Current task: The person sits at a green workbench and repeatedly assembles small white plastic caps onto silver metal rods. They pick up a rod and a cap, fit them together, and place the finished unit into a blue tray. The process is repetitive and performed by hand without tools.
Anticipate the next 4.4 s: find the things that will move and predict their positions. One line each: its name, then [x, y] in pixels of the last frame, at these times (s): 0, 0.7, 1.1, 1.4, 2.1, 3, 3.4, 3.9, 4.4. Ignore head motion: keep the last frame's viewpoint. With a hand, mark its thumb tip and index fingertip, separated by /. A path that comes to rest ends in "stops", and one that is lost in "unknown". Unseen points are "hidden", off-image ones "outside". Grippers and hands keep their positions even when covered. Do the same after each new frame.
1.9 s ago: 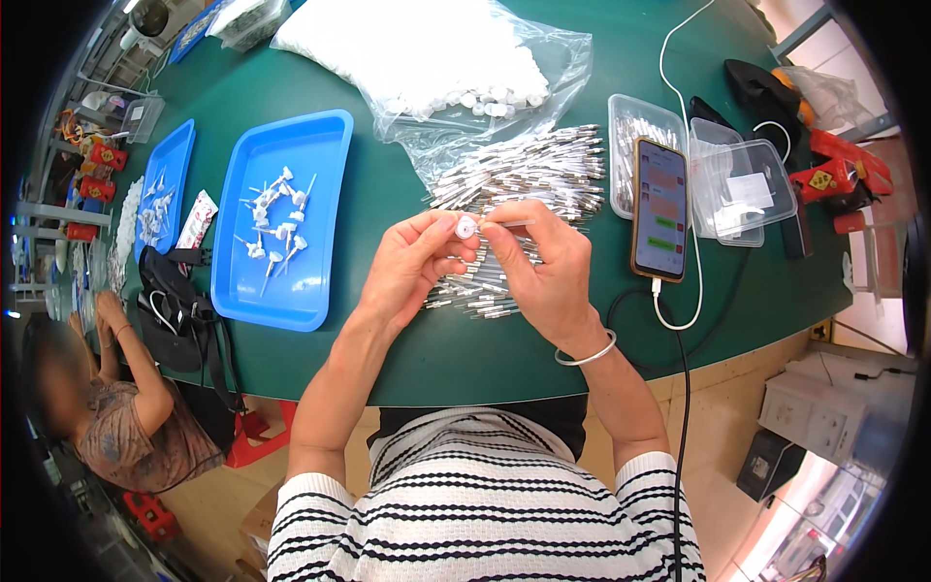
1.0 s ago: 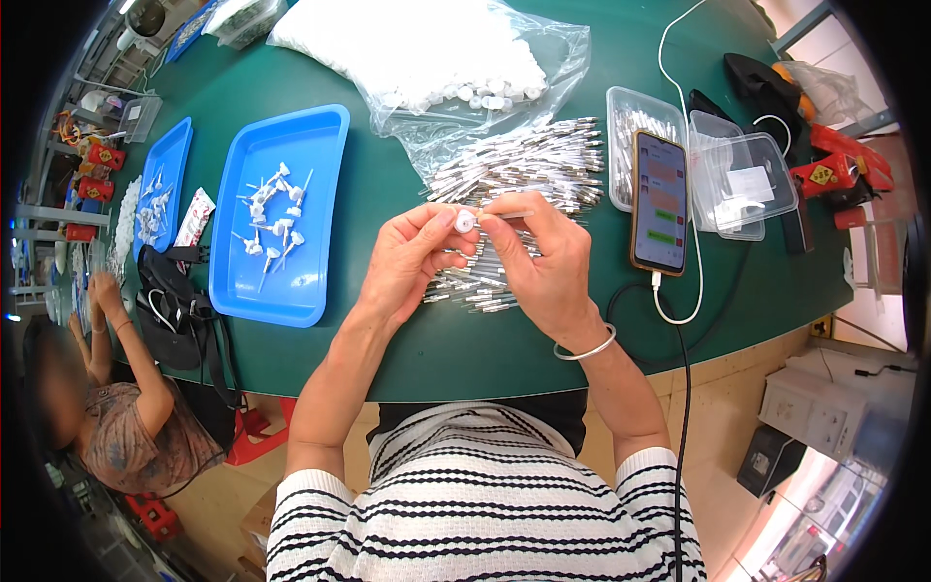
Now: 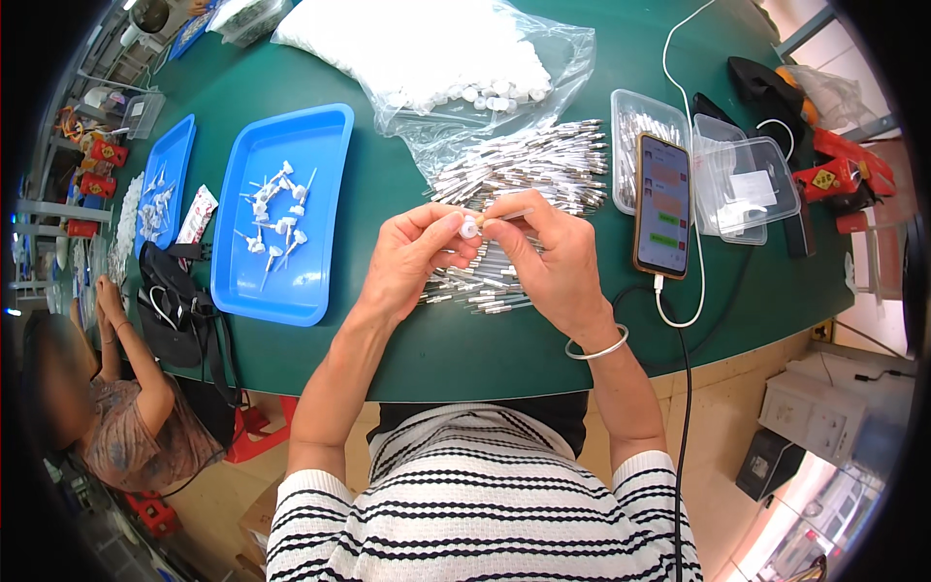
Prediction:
silver metal rod with white sleeve: [498, 220] [494, 222] [487, 225] hidden hidden [478, 220] [478, 226] hidden hidden
right hand: [491, 224]/[498, 218] [491, 227]/[496, 221] [490, 231]/[496, 222] [486, 230]/[489, 218] [484, 225]/[483, 214] [485, 232]/[500, 233] [485, 234]/[487, 233] [485, 230]/[477, 232] [490, 231]/[475, 241]

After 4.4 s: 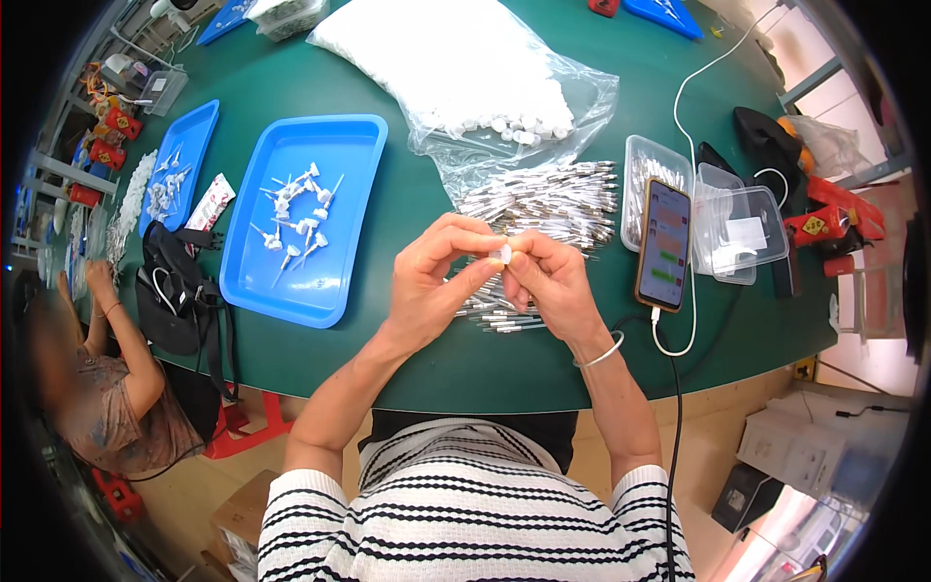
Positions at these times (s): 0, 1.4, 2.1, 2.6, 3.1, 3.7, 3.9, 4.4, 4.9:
left hand: [496, 268]/[499, 244] [481, 253]/[487, 242] [489, 247]/[482, 241] [490, 239]/[486, 241] [470, 230]/[489, 260] [472, 235]/[476, 268] [463, 225]/[469, 249] [481, 245]/[471, 242] [475, 234]/[478, 243]
right hand: [514, 255]/[499, 262] [503, 258]/[500, 242] [519, 247]/[518, 235] [519, 251]/[521, 238] [503, 262]/[503, 245] stops

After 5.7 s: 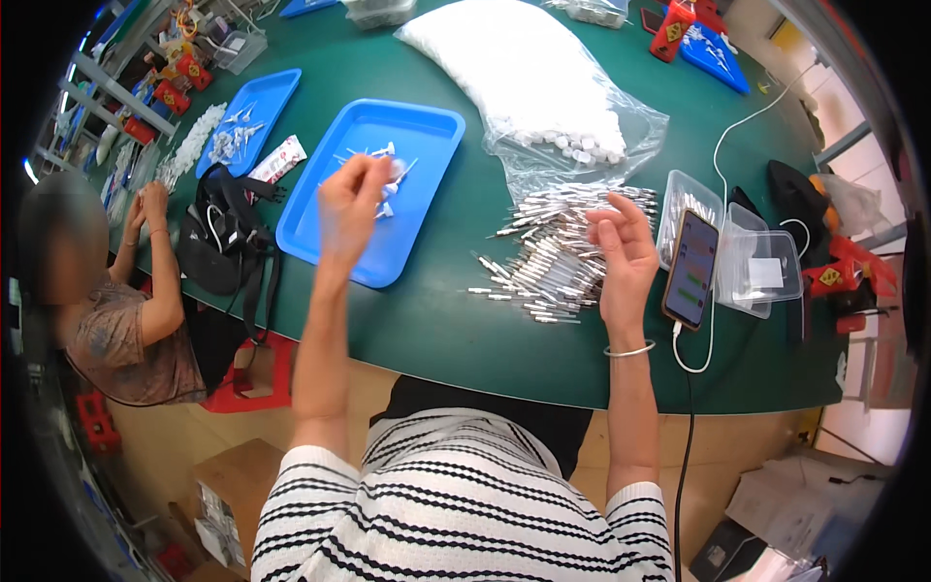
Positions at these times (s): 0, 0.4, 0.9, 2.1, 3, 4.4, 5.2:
silver metal rod with white sleeve: hidden hidden [496, 220] [632, 227] [599, 235] [610, 233] [599, 235]
left hand: [405, 169]/[407, 185] [339, 178]/[335, 162] [476, 230]/[470, 225] [554, 147]/[562, 140] [563, 240]/[562, 232] [550, 231]/[552, 225] [546, 232]/[557, 213]
right hand: [601, 228]/[608, 200] [776, 238]/[804, 215] [606, 221]/[607, 200] [629, 232]/[630, 232] [580, 243]/[586, 234] [589, 235]/[593, 221] [582, 238]/[579, 229]

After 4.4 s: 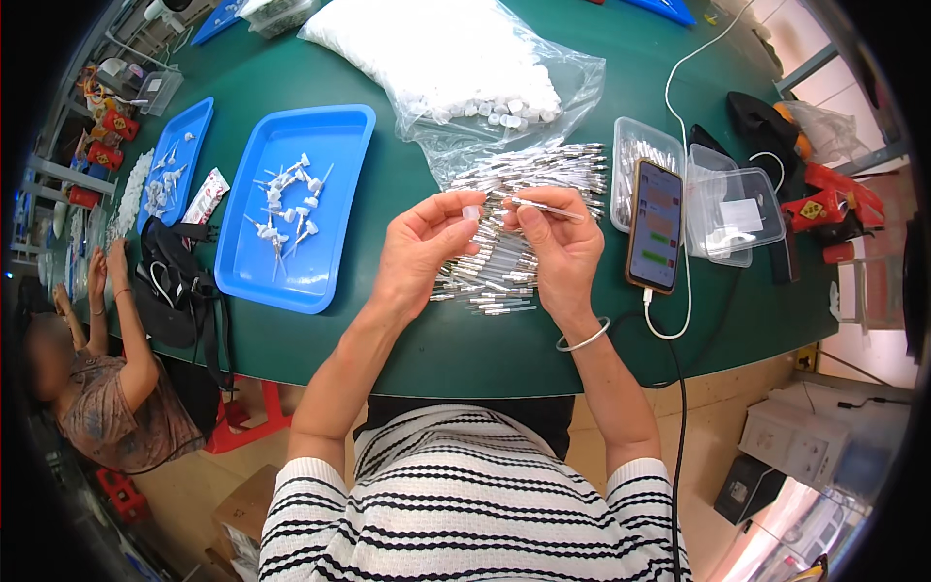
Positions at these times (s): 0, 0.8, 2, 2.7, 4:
silver metal rod with white sleeve: [544, 207] [530, 213] [531, 214] [526, 218] [521, 219]
right hand: [519, 215]/[522, 196] [509, 221]/[506, 210] [505, 221]/[510, 215] [504, 223]/[509, 217] [501, 226]/[501, 214]

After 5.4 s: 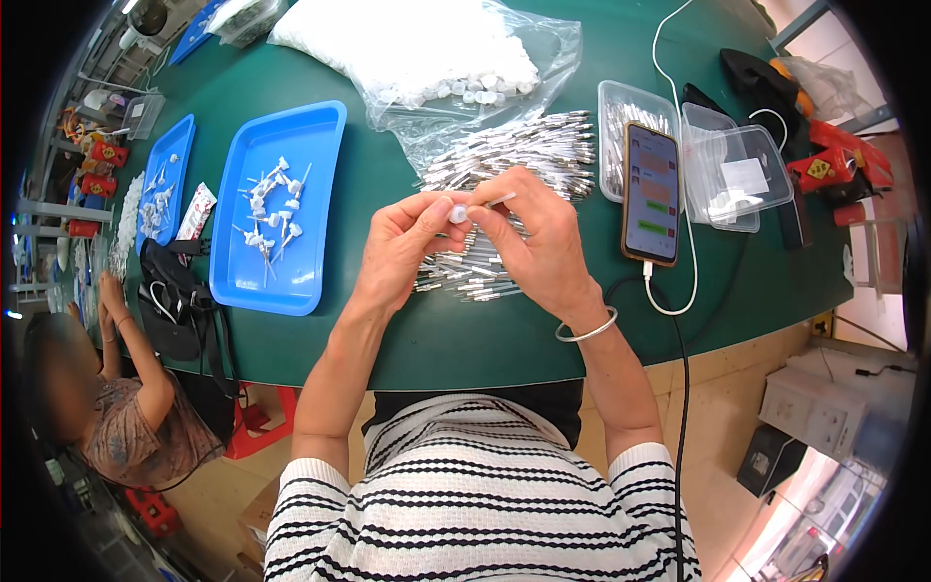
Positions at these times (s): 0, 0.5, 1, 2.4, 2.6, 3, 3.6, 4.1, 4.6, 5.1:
silver metal rod with white sleeve: [492, 202] [491, 202] [493, 202] [498, 196] [500, 193] [500, 196] [506, 191] [503, 194] [496, 197] [496, 200]
left hand: [444, 200]/[468, 200] [444, 200]/[467, 196] [444, 199]/[464, 193] [442, 200]/[457, 188] [442, 200]/[457, 189] [444, 202]/[459, 189] [448, 204]/[461, 191] [446, 203]/[459, 192] [443, 201]/[456, 190] [445, 203]/[450, 178]

